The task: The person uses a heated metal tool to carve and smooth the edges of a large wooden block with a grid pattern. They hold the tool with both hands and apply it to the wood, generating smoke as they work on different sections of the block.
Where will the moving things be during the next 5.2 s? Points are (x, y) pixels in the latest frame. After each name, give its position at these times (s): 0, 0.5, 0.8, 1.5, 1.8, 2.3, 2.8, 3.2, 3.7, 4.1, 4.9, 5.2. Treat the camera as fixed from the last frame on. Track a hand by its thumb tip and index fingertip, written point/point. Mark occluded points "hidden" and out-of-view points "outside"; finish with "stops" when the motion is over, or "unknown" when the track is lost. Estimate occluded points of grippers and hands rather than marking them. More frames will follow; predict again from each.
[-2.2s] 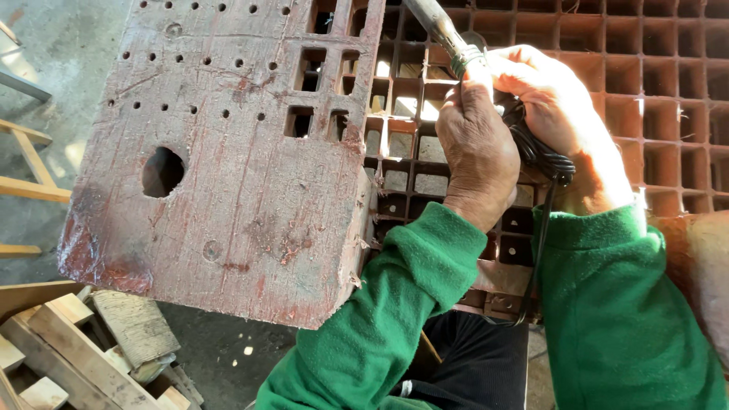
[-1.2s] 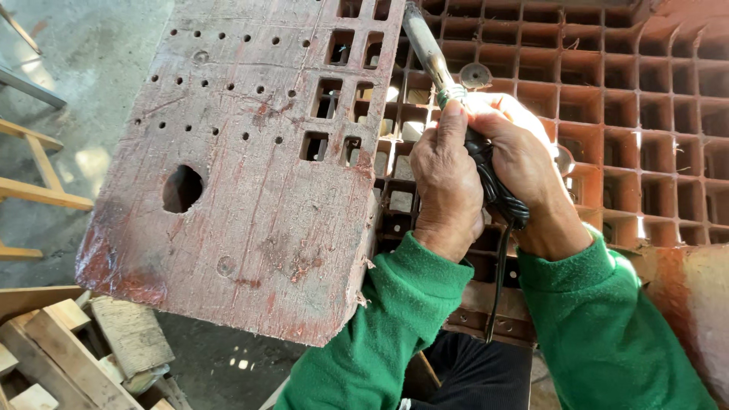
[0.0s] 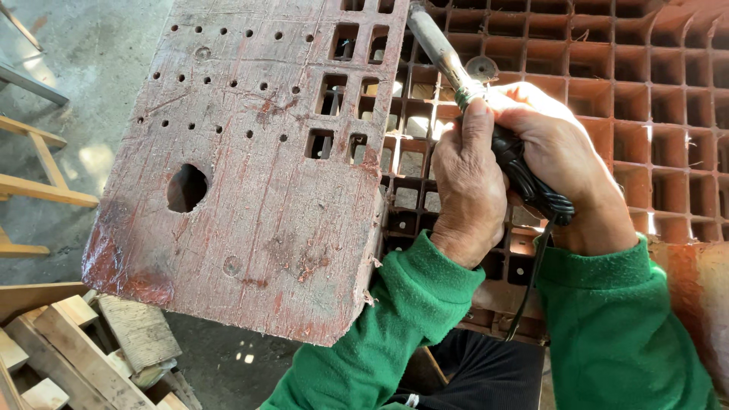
soldering iron with green collar and black handle: (470, 95) (475, 90) (477, 91) (476, 92) (479, 92) (480, 96) (478, 95) (478, 90) (482, 75) (482, 57) (476, 62) (465, 55)
left hand: (473, 103)/(507, 126) (474, 95)/(495, 137) (478, 97)/(492, 140) (479, 100)/(497, 137) (480, 101)/(499, 136) (480, 102)/(498, 140) (478, 101)/(499, 139) (477, 101)/(510, 132) (482, 104)/(498, 98) (478, 58)/(502, 65) (484, 63)/(498, 79) (457, 70)/(477, 92)
right hand: (495, 123)/(479, 110) (503, 108)/(489, 99) (506, 116)/(487, 103) (509, 115)/(491, 99) (515, 103)/(493, 98) (514, 105)/(496, 103) (513, 113)/(495, 106) (491, 116)/(488, 100) (490, 116)/(493, 87) (490, 89)/(512, 50) (480, 106)/(503, 70) (482, 100)/(482, 74)

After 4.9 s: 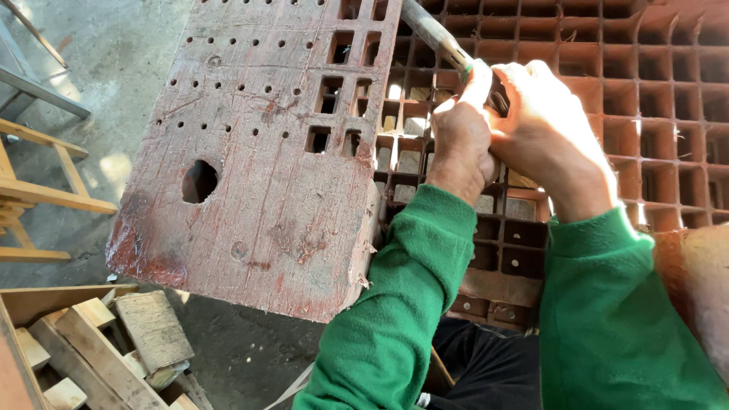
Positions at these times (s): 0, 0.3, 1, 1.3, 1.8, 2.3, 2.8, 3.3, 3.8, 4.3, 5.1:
soldering iron with green collar and black handle: (470, 71) (459, 66) (478, 66) (474, 65) (466, 72) (477, 83) (484, 82) (485, 81) (487, 82) stops
left hand: (478, 71)/(494, 84) (454, 79)/(474, 98) (485, 65)/(498, 92) (477, 72)/(494, 99) (469, 76)/(488, 92) (478, 101)/(491, 128) (481, 108)/(483, 126) (481, 107)/(486, 120) (482, 109)/(494, 120) (493, 131)/(487, 148) (496, 140)/(488, 162)
right hand: (476, 111)/(495, 77) (476, 106)/(475, 82) (485, 109)/(488, 64) (481, 104)/(489, 72) (480, 112)/(482, 84) (492, 121)/(502, 107) (495, 117)/(509, 87) (497, 123)/(515, 59) (497, 120)/(519, 75) (492, 105)/(517, 56) (494, 107)/(518, 61)

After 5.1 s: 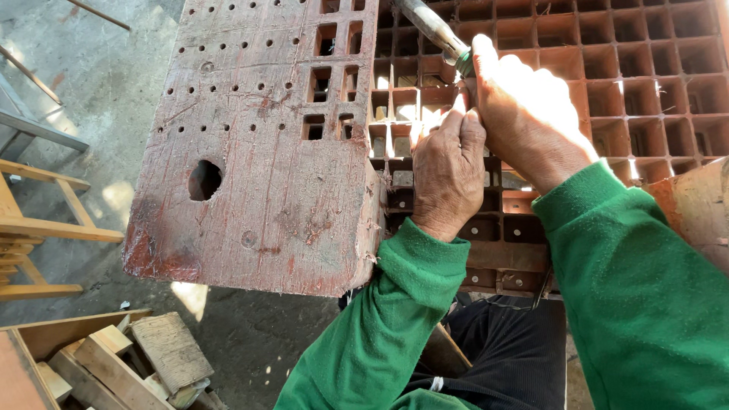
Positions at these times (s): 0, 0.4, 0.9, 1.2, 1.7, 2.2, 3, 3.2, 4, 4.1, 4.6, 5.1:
soldering iron with green collar and black handle: (467, 63) (469, 59) (467, 62) (469, 66) (458, 62) (450, 61) (448, 57) (445, 42) (472, 65) (470, 72) (470, 94) (503, 77)
left hand: (478, 114)/(473, 137) (479, 114)/(478, 138) (478, 118)/(480, 137) (482, 118)/(479, 139) (474, 111)/(476, 106) (488, 116)/(474, 154) (487, 109)/(474, 140) (495, 106)/(480, 123) (504, 157)/(484, 134) (471, 114)/(452, 122) (477, 126)/(492, 138) (509, 114)/(538, 132)
right hand: (472, 85)/(489, 39) (481, 83)/(490, 32) (478, 83)/(490, 39) (472, 86)/(490, 55) (466, 86)/(473, 39) (475, 95)/(470, 51) (470, 84)/(461, 40) (464, 63)/(459, 21) (470, 90)/(487, 44) (469, 99)/(484, 59) (482, 111)/(484, 71) (531, 110)/(529, 79)

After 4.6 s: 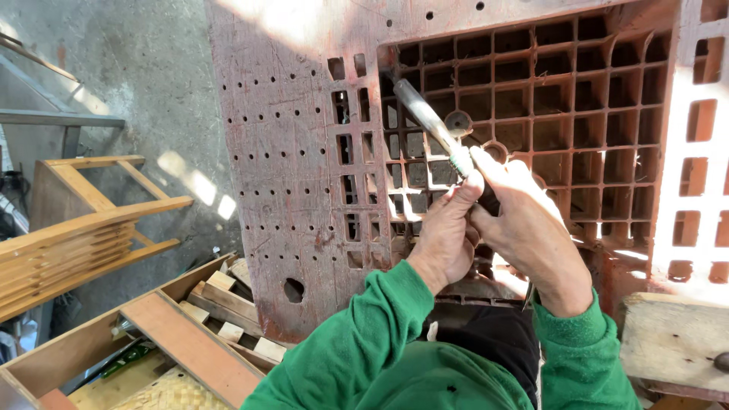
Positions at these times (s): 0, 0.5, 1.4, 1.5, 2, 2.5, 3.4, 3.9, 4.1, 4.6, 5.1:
soldering iron with green collar and black handle: (462, 163) (487, 166) (477, 145) (477, 145) (478, 142) (473, 143) (482, 144) (484, 148) (487, 150) (484, 146) (502, 169)
left hand: (471, 182)/(485, 185) (492, 197)/(518, 202) (492, 172)/(530, 168) (492, 171)/(532, 164) (491, 166)/(533, 154) (485, 165)/(526, 158) (493, 174)/(527, 172) (497, 173)/(528, 187) (499, 173)/(527, 191) (502, 168)/(524, 177) (503, 188)/(529, 210)
right hand: (467, 206)/(472, 157) (501, 226)/(506, 178) (499, 187)/(486, 131) (501, 182)/(486, 129) (501, 182)/(490, 137) (490, 178)/(480, 124) (497, 175)/(494, 124) (503, 181)/(500, 129) (504, 184)/(503, 131) (503, 187)/(501, 140) (511, 217)/(517, 194)

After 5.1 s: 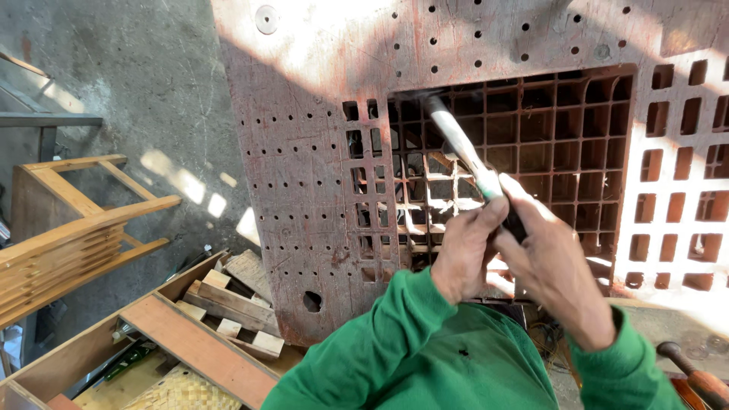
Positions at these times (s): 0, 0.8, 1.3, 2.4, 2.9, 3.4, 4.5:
soldering iron with green collar and black handle: (489, 186) (418, 211) (417, 211) (488, 163) (486, 154) (467, 172) (467, 171)
left hand: (492, 205)/(514, 221) (427, 225)/(433, 222) (425, 224)/(427, 220) (506, 179)/(517, 172) (504, 167)/(514, 160) (485, 186)/(496, 179) (481, 188)/(492, 180)
right hand: (499, 229)/(503, 205) (441, 224)/(422, 250) (437, 225)/(414, 243) (516, 207)/(505, 159) (512, 197)/(496, 147) (485, 208)/(478, 168) (477, 208)/(473, 166)

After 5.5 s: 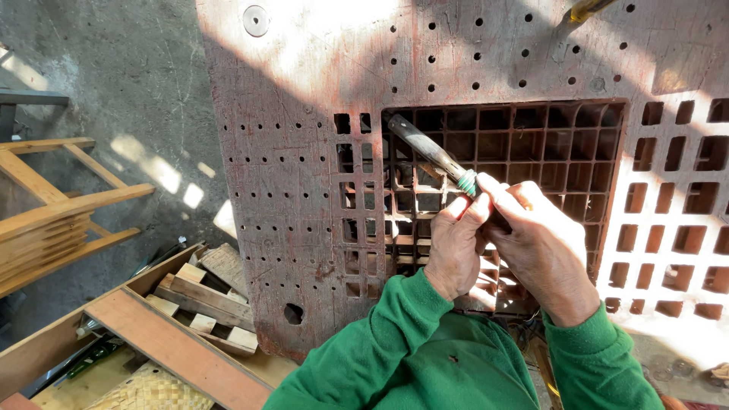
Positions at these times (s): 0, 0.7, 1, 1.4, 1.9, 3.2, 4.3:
soldering iron with green collar and black handle: (468, 182) (473, 184) (475, 188) (464, 199) (449, 200) (457, 199) (465, 188)
left hand: (481, 200)/(500, 203) (492, 196)/(503, 204) (494, 201)/(504, 204) (477, 212)/(490, 218) (467, 212)/(480, 210) (470, 214)/(483, 213) (477, 205)/(491, 211)
right hand: (480, 219)/(484, 174) (484, 225)/(488, 173) (487, 229)/(492, 198) (475, 237)/(485, 215) (458, 235)/(459, 193) (470, 239)/(477, 213) (480, 230)/(483, 181)

